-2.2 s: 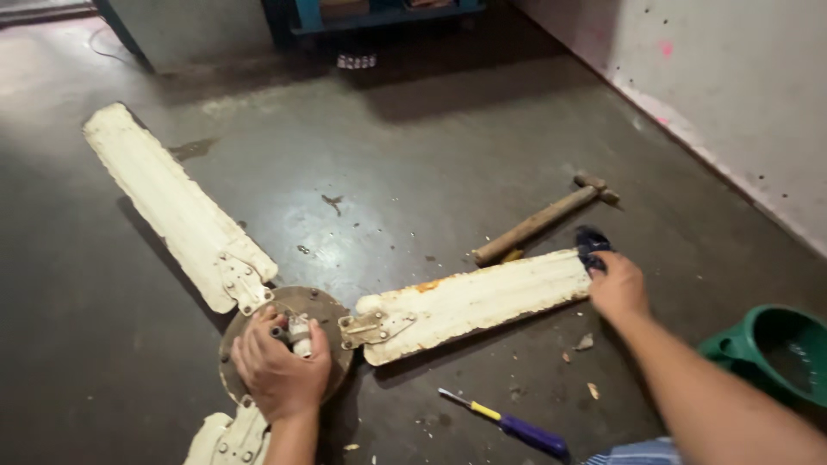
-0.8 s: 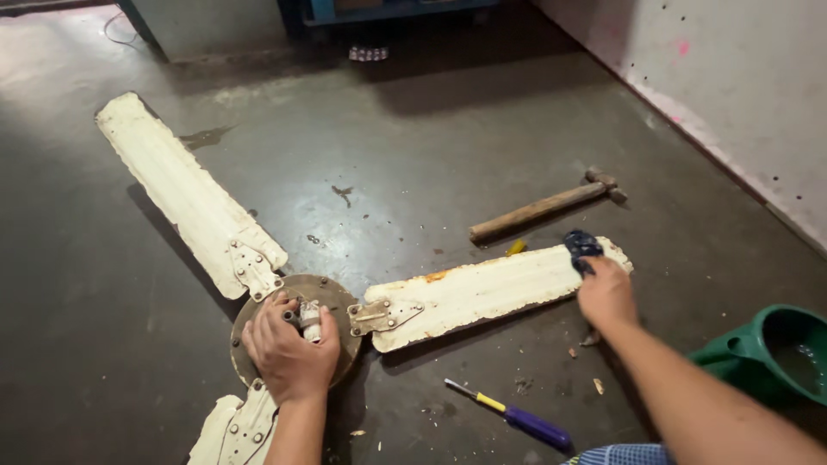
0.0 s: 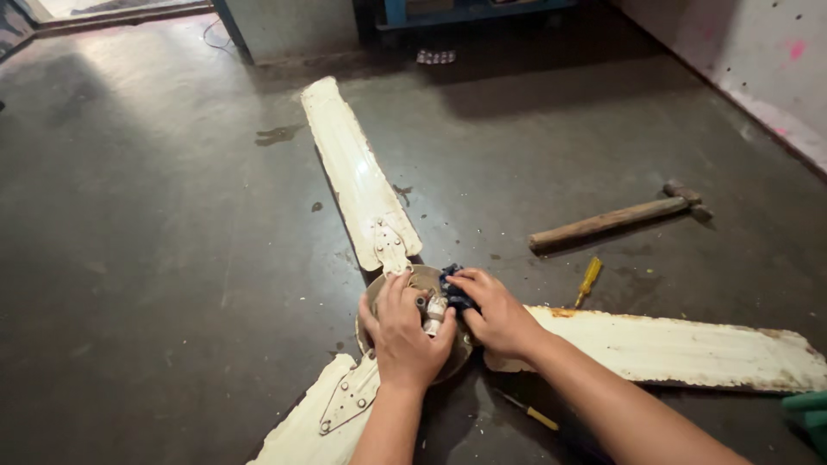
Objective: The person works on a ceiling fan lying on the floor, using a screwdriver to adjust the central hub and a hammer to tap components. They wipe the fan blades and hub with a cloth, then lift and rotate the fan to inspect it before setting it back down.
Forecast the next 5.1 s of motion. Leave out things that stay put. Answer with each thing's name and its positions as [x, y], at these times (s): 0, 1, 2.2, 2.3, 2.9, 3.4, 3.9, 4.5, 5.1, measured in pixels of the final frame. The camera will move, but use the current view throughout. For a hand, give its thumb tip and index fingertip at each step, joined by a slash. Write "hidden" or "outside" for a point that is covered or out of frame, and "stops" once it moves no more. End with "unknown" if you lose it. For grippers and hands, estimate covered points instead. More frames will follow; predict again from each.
three-blade cream ceiling fan: [416, 320] [414, 319] [420, 342] [420, 342] [414, 314] [418, 316] [411, 318] [422, 316] [425, 316]
dark crumpled cloth: [456, 289] [453, 296] [397, 307] [333, 300] [414, 257] [370, 289] [424, 353] [379, 300] [394, 274]
left hand: [449, 310]/[422, 293] [442, 306]/[416, 292] [401, 329]/[374, 301] [348, 320]/[327, 307] [404, 259]/[412, 241] [365, 311]/[363, 293] [419, 377]/[420, 357] [365, 305]/[365, 295] [384, 292]/[387, 272]
right hand: [471, 308]/[457, 272] [474, 328]/[448, 293] [454, 302]/[435, 275] [451, 311]/[444, 278] [435, 351]/[447, 288] [431, 354]/[443, 289] [449, 356]/[444, 296] [432, 358]/[446, 295] [431, 356]/[443, 290]

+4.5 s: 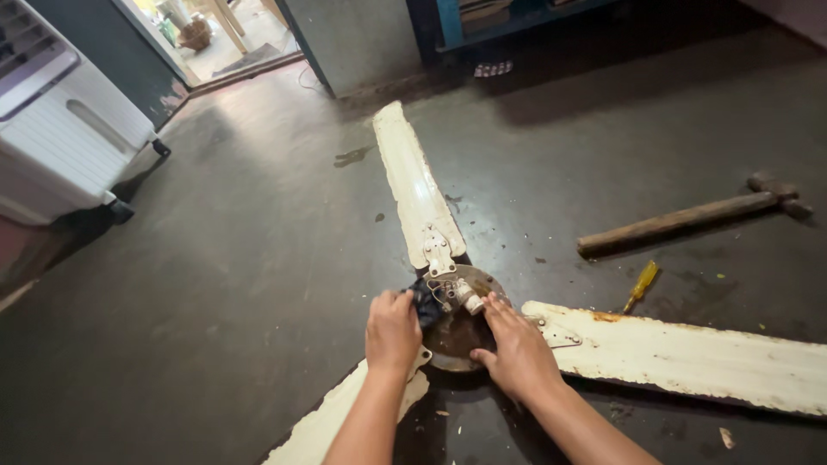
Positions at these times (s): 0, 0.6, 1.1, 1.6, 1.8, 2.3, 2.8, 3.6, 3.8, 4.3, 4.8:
three-blade cream ceiling fan: [459, 314] [460, 314] [451, 310] [448, 321] [448, 321] [446, 326] [438, 316] [448, 322] [450, 327] stops
dark crumpled cloth: [425, 301] [440, 277] [440, 330] [470, 365] [472, 366] [466, 293] [460, 298] [468, 334] [438, 360] [423, 374] [467, 345]
left hand: [412, 305]/[413, 296] [430, 294]/[433, 276] [456, 346]/[446, 331] [457, 365]/[453, 339] [446, 350]/[450, 339] [464, 363]/[408, 304] [457, 352]/[405, 306] [436, 336]/[421, 310] [435, 338]/[421, 313] [439, 340]/[424, 315] [440, 340]/[426, 320]
right hand: [474, 356]/[488, 297] [473, 354]/[483, 292] [474, 353]/[479, 296] [483, 356]/[475, 313] [471, 379]/[473, 328] [496, 293]/[475, 262] [464, 335]/[453, 296] [482, 359]/[473, 324] [463, 392]/[441, 361] [456, 410]/[431, 388] [498, 360]/[479, 328]

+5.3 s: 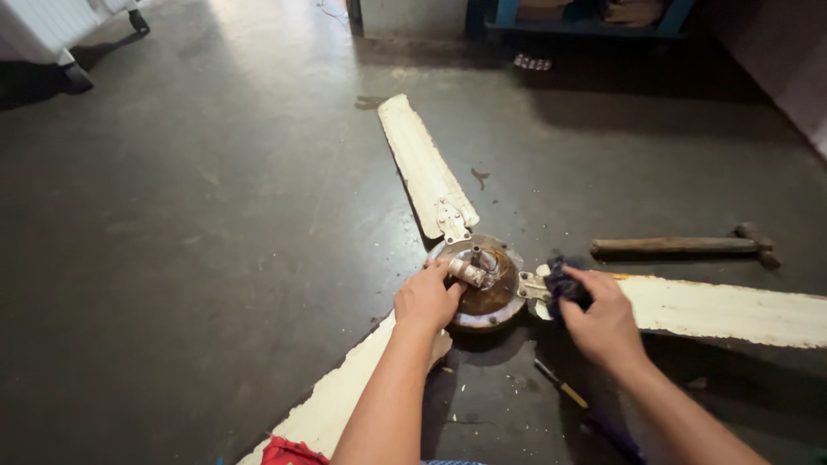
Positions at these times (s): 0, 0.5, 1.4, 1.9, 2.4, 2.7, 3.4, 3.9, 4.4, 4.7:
dark crumpled cloth: [563, 287] [491, 313] [562, 320] [638, 283] [484, 220] [457, 221] [612, 269] stops
left hand: [462, 287]/[448, 265] [463, 287]/[447, 256] [485, 287]/[447, 254] [487, 287]/[450, 255] [485, 292]/[433, 239] [493, 292]/[440, 240] [468, 293]/[418, 232] [425, 236]/[406, 221] [415, 220]/[403, 212] [419, 220]/[408, 214]
right hand: [565, 301]/[564, 271] [516, 322]/[504, 298] [584, 349]/[578, 304] [637, 284]/[646, 257] [509, 224]/[491, 201] [480, 210]/[455, 200] [469, 249]/[487, 239] [471, 246]/[485, 246] [481, 247]/[498, 253] [471, 246]/[501, 251]

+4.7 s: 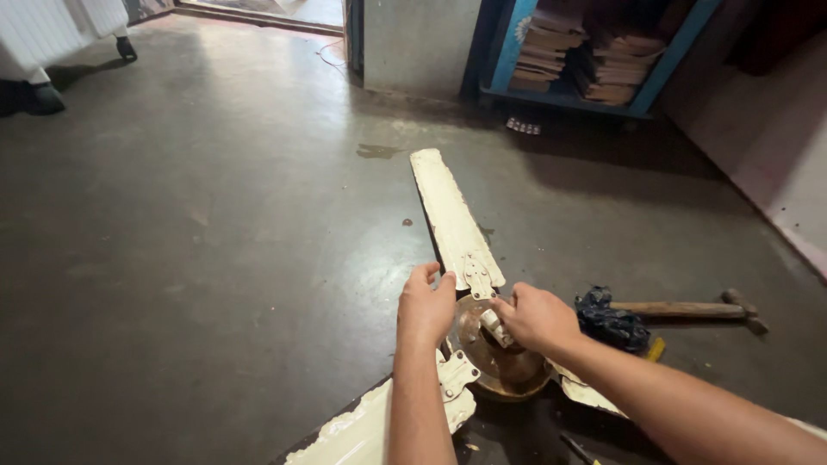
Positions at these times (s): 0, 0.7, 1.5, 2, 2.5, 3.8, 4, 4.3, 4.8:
three-blade cream ceiling fan: [500, 346] [501, 345] [642, 164] hidden hidden hidden hidden hidden hidden
left hand: [449, 273]/[433, 265] [451, 271]/[435, 264] [813, 325]/outside unknown
right hand: [493, 301]/[520, 307] [493, 309]/[509, 311] [659, 70]/[699, 61] unknown

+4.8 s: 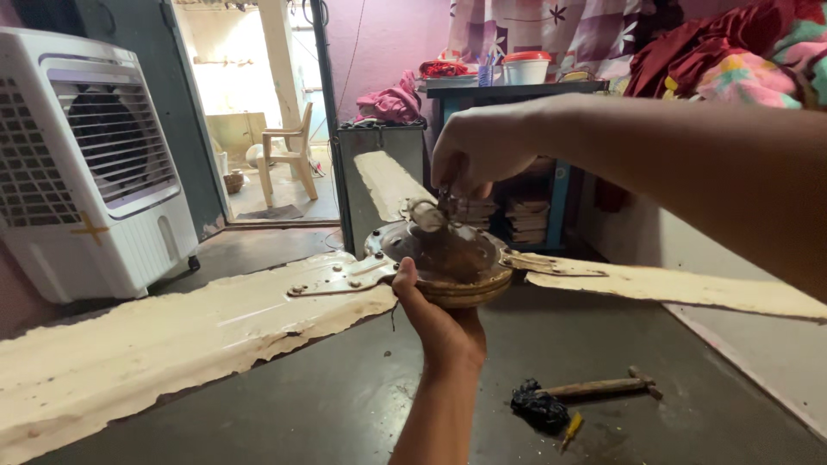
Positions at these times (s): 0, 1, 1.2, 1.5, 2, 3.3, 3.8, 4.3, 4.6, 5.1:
three-blade cream ceiling fan: [439, 261] [442, 254] [446, 256] [436, 278] [463, 255] [526, 184] [550, 180] [531, 194] [504, 221] [492, 236]
left hand: [405, 264]/[424, 237] [399, 257]/[425, 228] [397, 260]/[424, 231] [392, 276]/[418, 247] [412, 252]/[453, 233] [463, 177]/[501, 168] [494, 165]/[520, 163] [479, 184]/[506, 184] [454, 216]/[470, 210] [460, 230]/[475, 224]
right hand: [458, 194]/[439, 190] [427, 163]/[481, 153] [449, 120]/[520, 126] [616, 408]/[634, 382] [499, 320]/[495, 256] [557, 228]/[576, 171] [597, 231]/[572, 167] [589, 245]/[547, 174] [550, 270]/[502, 201] [546, 279]/[496, 218]

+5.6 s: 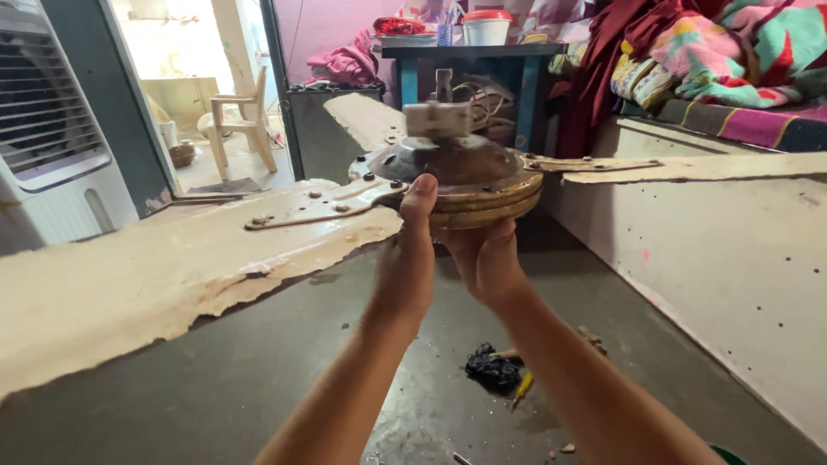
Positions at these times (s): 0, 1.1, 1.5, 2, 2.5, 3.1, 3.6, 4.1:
three-blade cream ceiling fan: [450, 177] [415, 204] [420, 232] [422, 302] [414, 337] [411, 351] stops
left hand: [420, 182]/[434, 179] [387, 217]/[390, 205] [395, 249]/[401, 242] [397, 327]/[400, 329] [393, 355]/[385, 355] [398, 365]/[407, 380] stops
right hand: [511, 227]/[453, 174] [453, 242]/[449, 200] [473, 251]/[438, 233] [453, 323]/[448, 300] [438, 348]/[434, 344] [440, 361]/[434, 365] [440, 364]/[438, 363] [443, 370]/[440, 384]

